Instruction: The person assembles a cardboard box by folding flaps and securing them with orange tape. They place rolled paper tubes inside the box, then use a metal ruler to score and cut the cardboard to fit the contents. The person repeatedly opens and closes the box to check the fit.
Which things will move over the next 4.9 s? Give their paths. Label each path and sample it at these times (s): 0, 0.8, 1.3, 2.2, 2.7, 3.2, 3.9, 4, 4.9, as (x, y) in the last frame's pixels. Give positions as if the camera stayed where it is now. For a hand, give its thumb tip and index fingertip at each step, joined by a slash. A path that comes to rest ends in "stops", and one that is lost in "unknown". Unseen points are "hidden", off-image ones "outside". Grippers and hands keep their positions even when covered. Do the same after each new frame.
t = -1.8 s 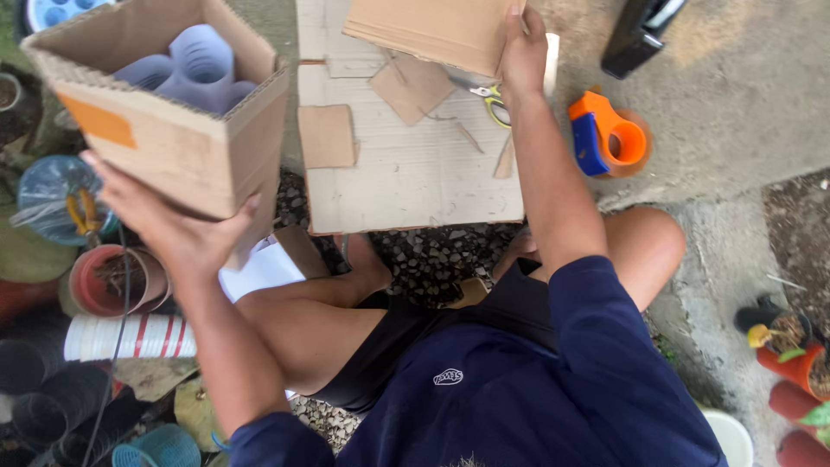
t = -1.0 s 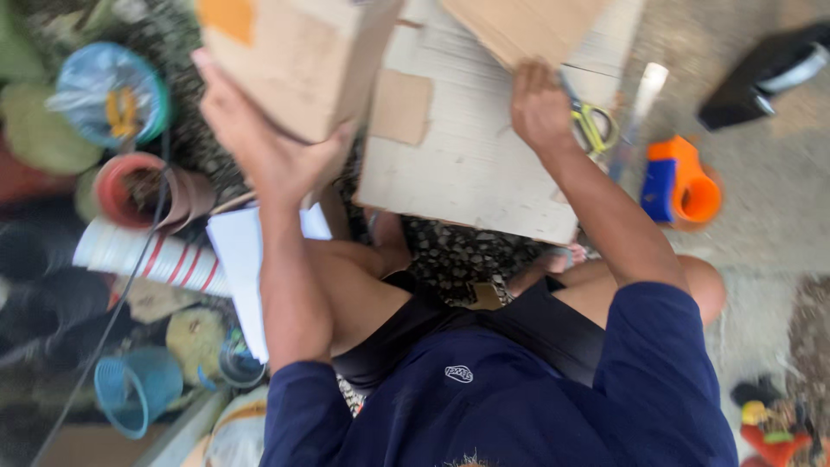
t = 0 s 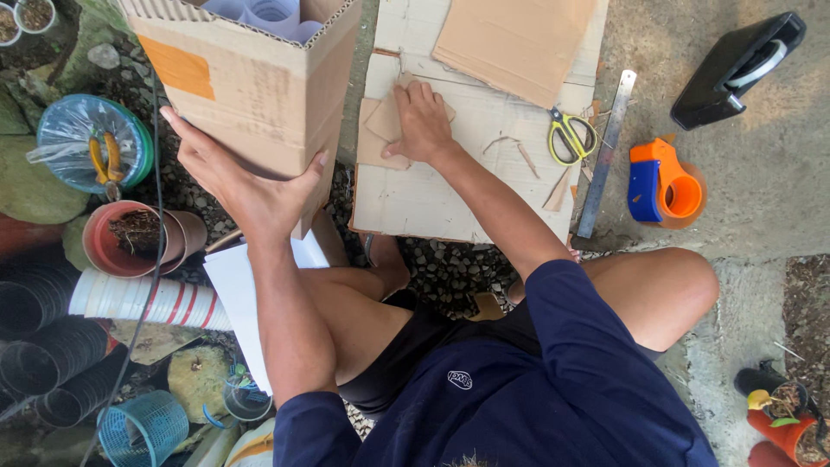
tall cardboard box containing paper tubes: (253, 91) (280, 88) (263, 92) (331, 82) (342, 64) (339, 73) (349, 76) (343, 77) (341, 74)
large brown cardboard sheet: (516, 42) (516, 42) (516, 42) (529, 30) (495, 78) (495, 78) (503, 68) (494, 71) (492, 74)
small cardboard square: (405, 114) (408, 147) hidden hidden hidden hidden outside hidden hidden
left hand: (316, 161)/(164, 125) (333, 154)/(177, 118) (327, 156)/(172, 121) (368, 160)/(237, 98) (366, 149)/(244, 87) (363, 167)/(257, 100) (371, 165)/(259, 95) stops
right hand: (377, 158)/(390, 80) (384, 151)/(409, 107) (421, 21)/outside (526, 72)/(571, 56) (571, 121)/(635, 79) (629, 115)/(659, 93) (468, 143)/(523, 132) (472, 145)/(520, 132) (478, 127)/(504, 124)

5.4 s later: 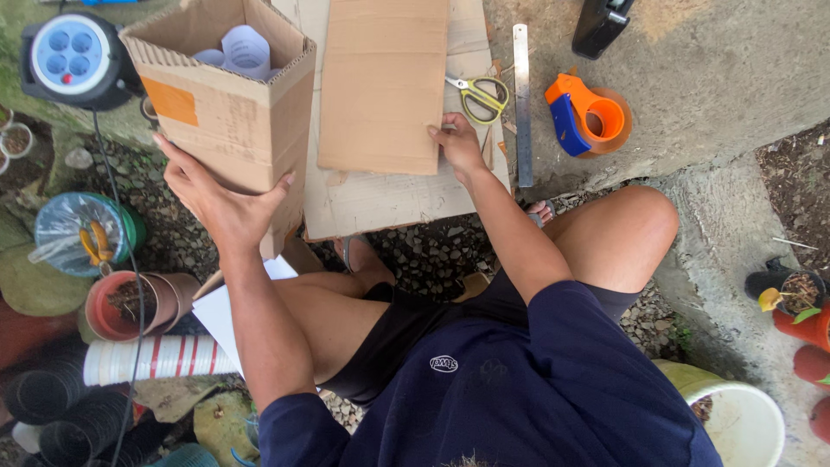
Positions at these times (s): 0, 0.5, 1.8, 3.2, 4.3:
tall cardboard box containing paper tubes: (230, 117) (299, 170) (308, 167) (350, 90) (376, 96)
large brown cardboard sheet: (384, 80) (410, 103) (443, 145) (490, 62) (508, 14)
left hand: (288, 185)/(155, 146) (298, 231)/(235, 139) (322, 198)/(321, 122) (356, 161)/(247, 81) (385, 163)/(329, 97)
right hand: (421, 118)/(428, 111) (456, 131)/(455, 123) (462, 121)/(467, 109) (523, 26)/(523, 23) (523, 81)/(527, 61)

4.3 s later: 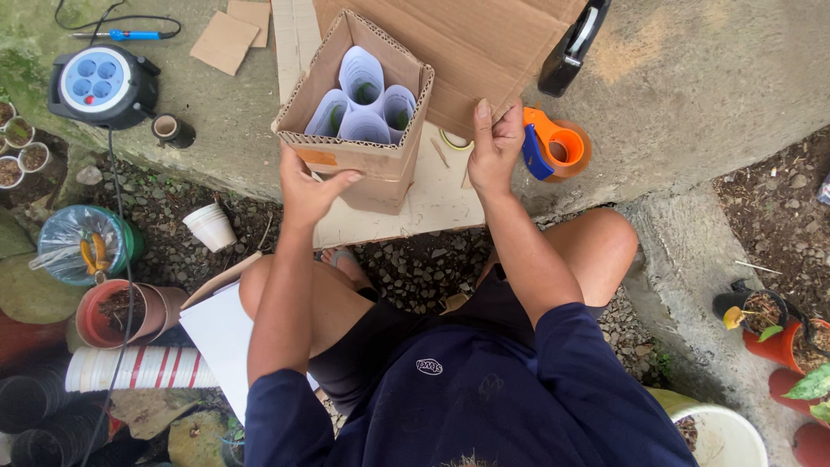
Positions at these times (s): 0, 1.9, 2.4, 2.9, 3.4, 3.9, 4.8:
tall cardboard box containing paper tubes: (357, 117) (391, 136) (402, 141) (394, 122) (389, 122) stops
large brown cardboard sheet: (467, 52) hidden (371, 57) (346, 41) (338, 39) (317, 77) (302, 81)
left hand: (363, 174)/(316, 117) (374, 203)/(258, 126) (377, 211)/(307, 130) (362, 177)/(342, 140) (329, 185)/(327, 129) (327, 172)/(337, 141) (387, 201)/(332, 143)

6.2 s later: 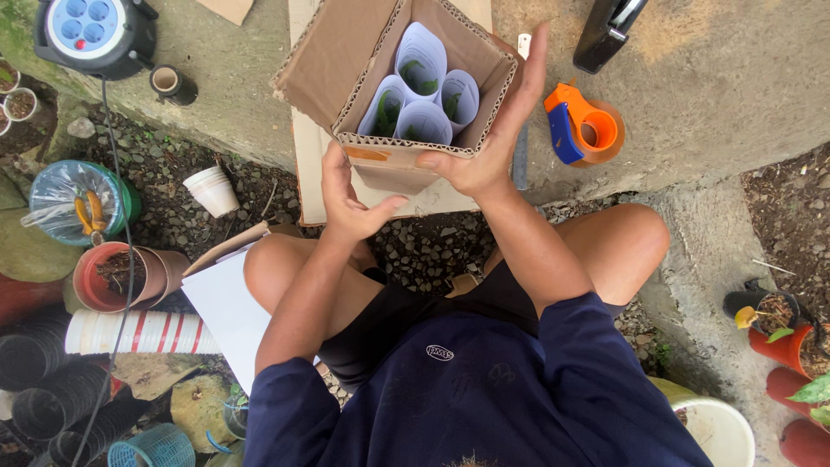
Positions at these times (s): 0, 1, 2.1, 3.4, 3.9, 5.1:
tall cardboard box containing paper tubes: (423, 101) (417, 101) (342, 90) (357, 121) (365, 128) (370, 136)
large brown cardboard sheet: (335, 58) (329, 61) outside (409, 43) stops
left hand: (404, 198)/(353, 138) (442, 186)/(329, 148) (397, 163)/(256, 133) (336, 82)/(298, 79) (318, 115)/(310, 93) (312, 123)/(314, 99)
right hand: (421, 168)/(534, 42) (420, 167)/(502, 47) (377, 196)/(435, 97) (360, 196)/(392, 124) (373, 195)/(396, 122) (380, 191)/(401, 114)

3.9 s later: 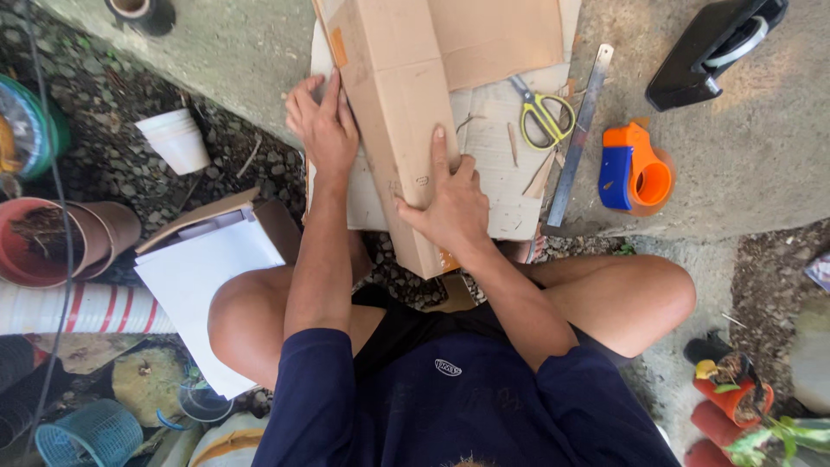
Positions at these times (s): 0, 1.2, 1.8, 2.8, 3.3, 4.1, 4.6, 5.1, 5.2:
tall cardboard box containing paper tubes: (402, 123) (405, 135) (402, 116) (386, 117) (385, 116) (399, 131) (413, 133) stops
left hand: (342, 89)/(336, 58) (334, 99)/(341, 68) (331, 31)/(317, 3) (370, 52)/(315, 32) (383, 98)/(321, 76) (310, 70)/(306, 70) (334, 76)/(351, 84) (362, 103)/(349, 83) (359, 101)/(347, 78)
right hand: (397, 207)/(444, 128) (404, 202)/(451, 118) (403, 210)/(451, 132) (380, 218)/(433, 137) (367, 218)/(419, 133) (400, 222)/(441, 147) (414, 221)/(455, 145) (408, 224)/(449, 148) (405, 226)/(447, 149)

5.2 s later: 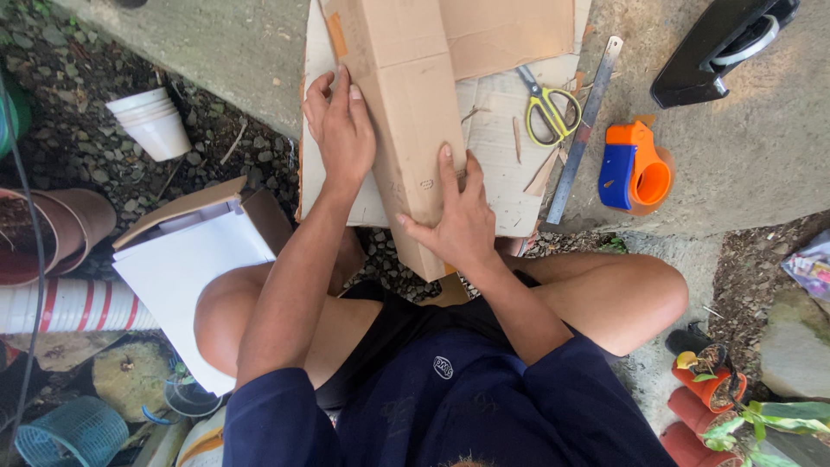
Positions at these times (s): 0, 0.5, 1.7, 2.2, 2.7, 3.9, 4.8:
tall cardboard box containing paper tubes: (409, 123) (394, 112) (375, 110) (392, 120) (408, 123) (405, 113) (411, 117)
left hand: (358, 90)/(344, 63) (371, 106)/(334, 82) (347, 110)/(331, 90) (371, 113)/(328, 90) (393, 113)/(337, 82) (367, 90)/(336, 72) (349, 80)/(335, 60)
right hand: (403, 223)/(450, 145) (395, 220)/(447, 145) (398, 143)/(422, 80) (418, 138)/(434, 78) (437, 130)/(438, 75) (418, 133)/(433, 94) (428, 129)/(444, 92)

